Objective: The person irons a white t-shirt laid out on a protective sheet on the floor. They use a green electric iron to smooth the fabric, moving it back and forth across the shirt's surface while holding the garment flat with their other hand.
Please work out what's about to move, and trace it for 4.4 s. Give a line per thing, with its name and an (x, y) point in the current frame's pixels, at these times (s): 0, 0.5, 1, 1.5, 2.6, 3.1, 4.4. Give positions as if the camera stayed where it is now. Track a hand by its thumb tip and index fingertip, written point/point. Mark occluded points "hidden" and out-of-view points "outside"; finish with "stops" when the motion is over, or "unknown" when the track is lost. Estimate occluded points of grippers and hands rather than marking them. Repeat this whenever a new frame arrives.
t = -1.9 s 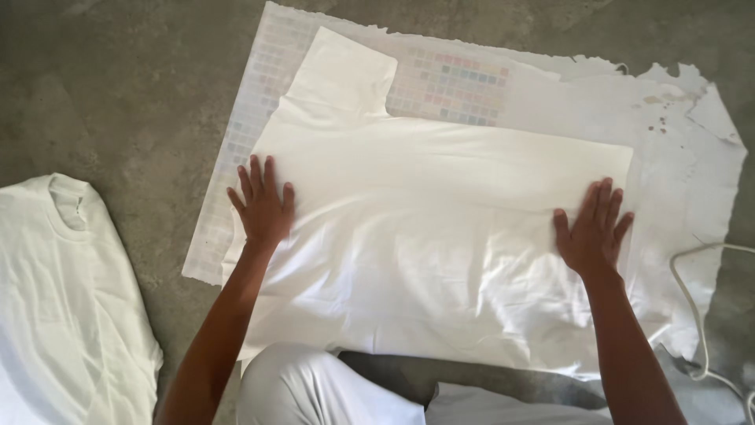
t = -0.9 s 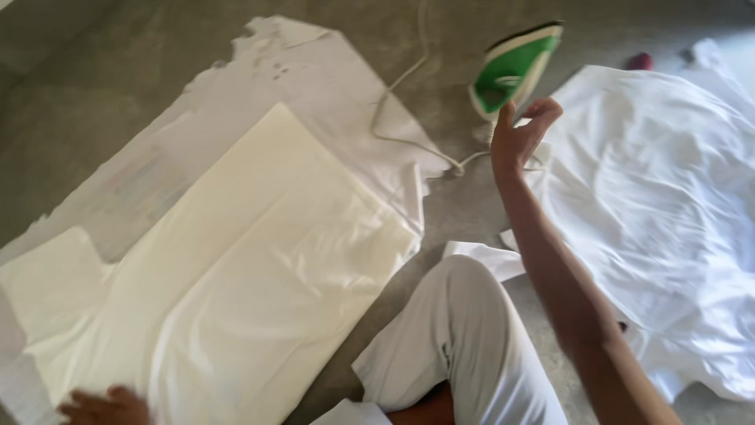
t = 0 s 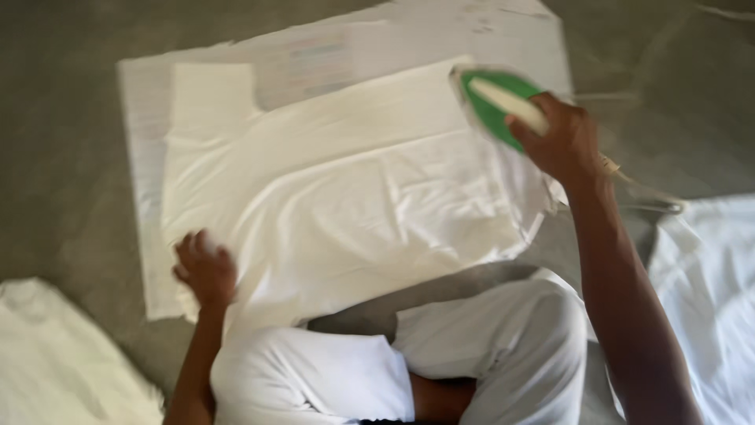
green and white electric iron: (510, 109) (362, 135) (322, 158) (348, 165) (425, 124) (441, 128) (468, 99)
left hand: (220, 250)/(201, 232) (218, 256)/(194, 235) (240, 230)/(201, 209) (242, 240)/(192, 213) (244, 238)/(195, 210) stops
right hand: (506, 123)/(526, 113) (302, 156)/(327, 128) (261, 186)/(275, 155) (282, 186)/(305, 158) (370, 124)/(407, 111) (403, 125)/(441, 119) (426, 84)/(463, 78)

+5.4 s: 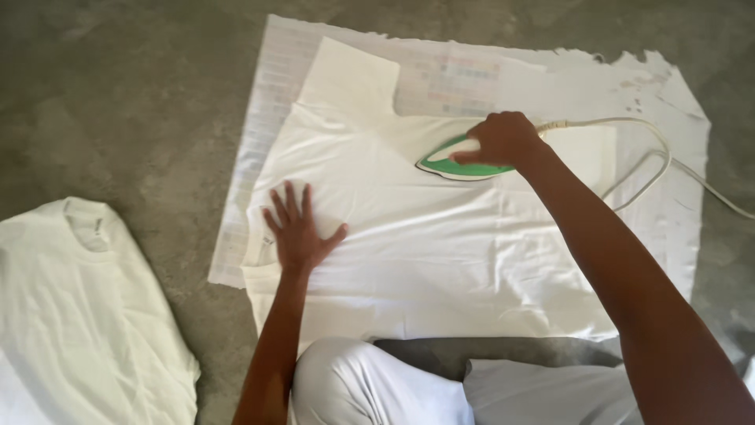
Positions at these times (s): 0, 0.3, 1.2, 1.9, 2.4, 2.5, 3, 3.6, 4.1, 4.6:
green and white electric iron: (472, 157) (441, 146) (358, 164) (304, 162) (331, 158) (340, 167) (333, 161) (396, 139) (344, 126) (331, 105)
left hand: (346, 228)/(306, 184) (344, 227)/(304, 182) (300, 222)/(268, 192) (303, 222)/(255, 197) (302, 223)/(253, 197) (304, 223)/(254, 198) (307, 224)/(253, 198) (307, 189)/(282, 165) (323, 193)/(314, 188) (316, 196)/(315, 197)
right hand: (449, 150)/(474, 135) (416, 145)/(444, 130) (329, 168)/(360, 147) (271, 162)/(312, 145) (303, 149)/(345, 142) (307, 153)/(349, 148) (304, 149)/(345, 142) (362, 129)/(403, 119) (317, 124)/(346, 105) (301, 103)/(334, 91)

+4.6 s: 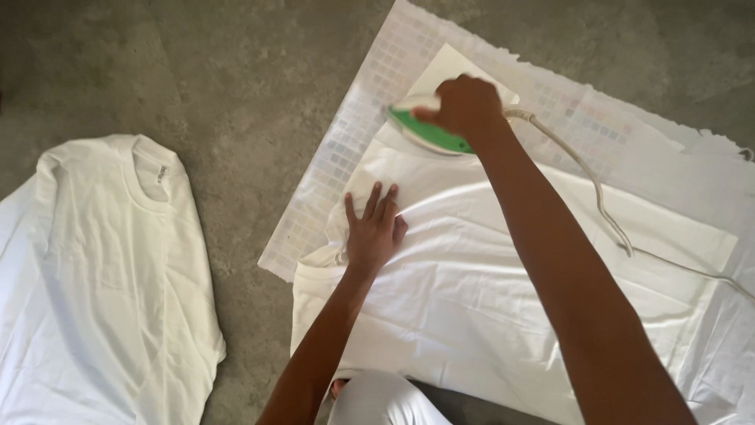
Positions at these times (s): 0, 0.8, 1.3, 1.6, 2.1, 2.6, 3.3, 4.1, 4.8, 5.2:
green and white electric iron: (439, 124) (474, 122) (470, 103) (475, 83) (467, 116) (451, 117) (458, 98) (492, 127) (532, 116) (607, 220)
left hand: (395, 215)/(393, 216) (398, 215)/(405, 191) (399, 217)/(405, 192) (399, 217)/(405, 191) (397, 218)/(406, 191) (397, 218)/(405, 190) (397, 218)/(405, 190) (397, 218)/(406, 191) (400, 219)/(408, 185) (397, 217)/(402, 177)
right hand: (410, 113)/(445, 109) (447, 118)/(481, 113) (444, 83)/(486, 91) (458, 51)/(490, 65) (439, 114)/(469, 101) (425, 107)/(460, 97) (426, 86)/(464, 80) (467, 124)/(493, 111) (504, 105)/(534, 98) (584, 202)/(608, 196)

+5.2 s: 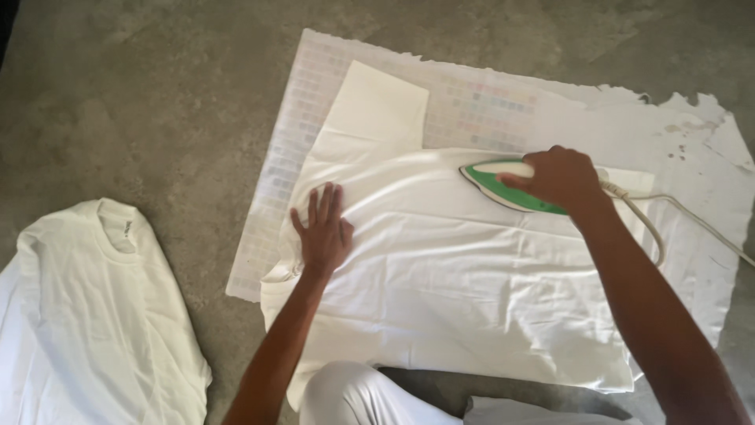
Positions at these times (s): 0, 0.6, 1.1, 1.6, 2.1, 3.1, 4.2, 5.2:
green and white electric iron: (524, 187) (446, 205) (422, 205) (521, 243) (581, 262) (559, 226) (552, 209) (596, 207)
white short-sleeved t-shirt: (448, 260) (448, 260) (448, 260) (448, 260) (441, 249) (449, 243) hidden (455, 226)
left hand: (342, 224)/(336, 187) (349, 150)/(346, 124) (353, 144)/(349, 119) (351, 145)/(345, 116) (337, 129)/(328, 110) (318, 91)/(318, 64) unknown
right hand: (496, 175)/(523, 165) (421, 211)/(445, 198) (399, 215)/(426, 204) (502, 256)/(524, 240) (556, 268)/(579, 258) (541, 227)/(572, 233) (529, 208)/(554, 206) (574, 203)/(608, 211)

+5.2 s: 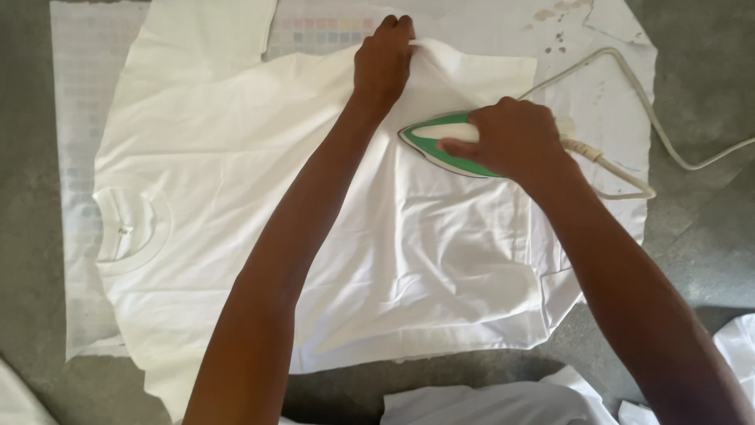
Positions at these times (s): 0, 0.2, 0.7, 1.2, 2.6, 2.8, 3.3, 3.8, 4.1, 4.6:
green and white electric iron: (467, 144) (462, 164) (490, 160) (462, 161) (263, 154) (321, 184) (428, 168) (429, 199) (444, 252) (428, 261)
white short-sleeved t-shirt: (330, 207) (322, 202) (316, 199) (327, 205) (326, 203) (326, 203) (326, 203) (326, 203) (332, 199) (332, 197)
left hand: (409, 48)/(407, 44) (458, 66)/(449, 46) (518, 56)/(518, 44) (479, 54)/(492, 36) (146, 77)/(141, 44) (152, 77)/(145, 44) (338, 189)/(337, 178) (527, 339)/(549, 317) (539, 358)/(538, 360) (534, 363)/(523, 354)
right hand: (439, 147)/(485, 145) (436, 168)/(470, 156) (460, 165)/(494, 155) (435, 173)/(476, 168) (239, 177)/(285, 158) (300, 207)/(343, 190) (396, 184)/(436, 159) (402, 205)/(451, 193) (418, 273)/(445, 240) (402, 278)/(425, 244)

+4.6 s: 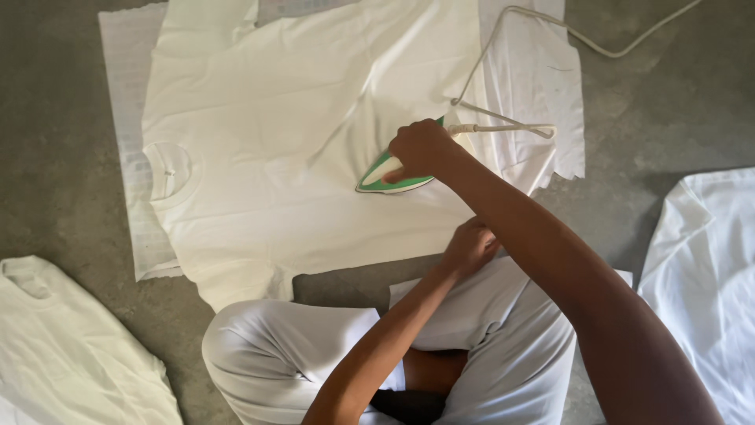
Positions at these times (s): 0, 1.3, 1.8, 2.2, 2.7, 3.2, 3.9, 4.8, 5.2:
green and white electric iron: (402, 165) (347, 121) (280, 127) (228, 119) (193, 98) (199, 122) (162, 134) (260, 174) (327, 132)
white short-sleeved t-shirt: (324, 136) (337, 144) stops
left hand: (503, 241)/(496, 240) (207, 152)/(187, 129) (194, 159)/(169, 135) (192, 160)/(163, 137) (193, 160)/(163, 138) (151, 178)/(123, 160) (165, 177)/(151, 164) (180, 162)/(171, 144) (178, 129)/(143, 122)
right hand: (382, 178)/(400, 155) (322, 130)/(350, 107) (255, 131)/(289, 112) (196, 116)/(233, 100) (155, 91)/(190, 77) (162, 119)/(196, 100) (132, 137)/(165, 114) (242, 190)/(253, 175) (302, 137)/(336, 128)

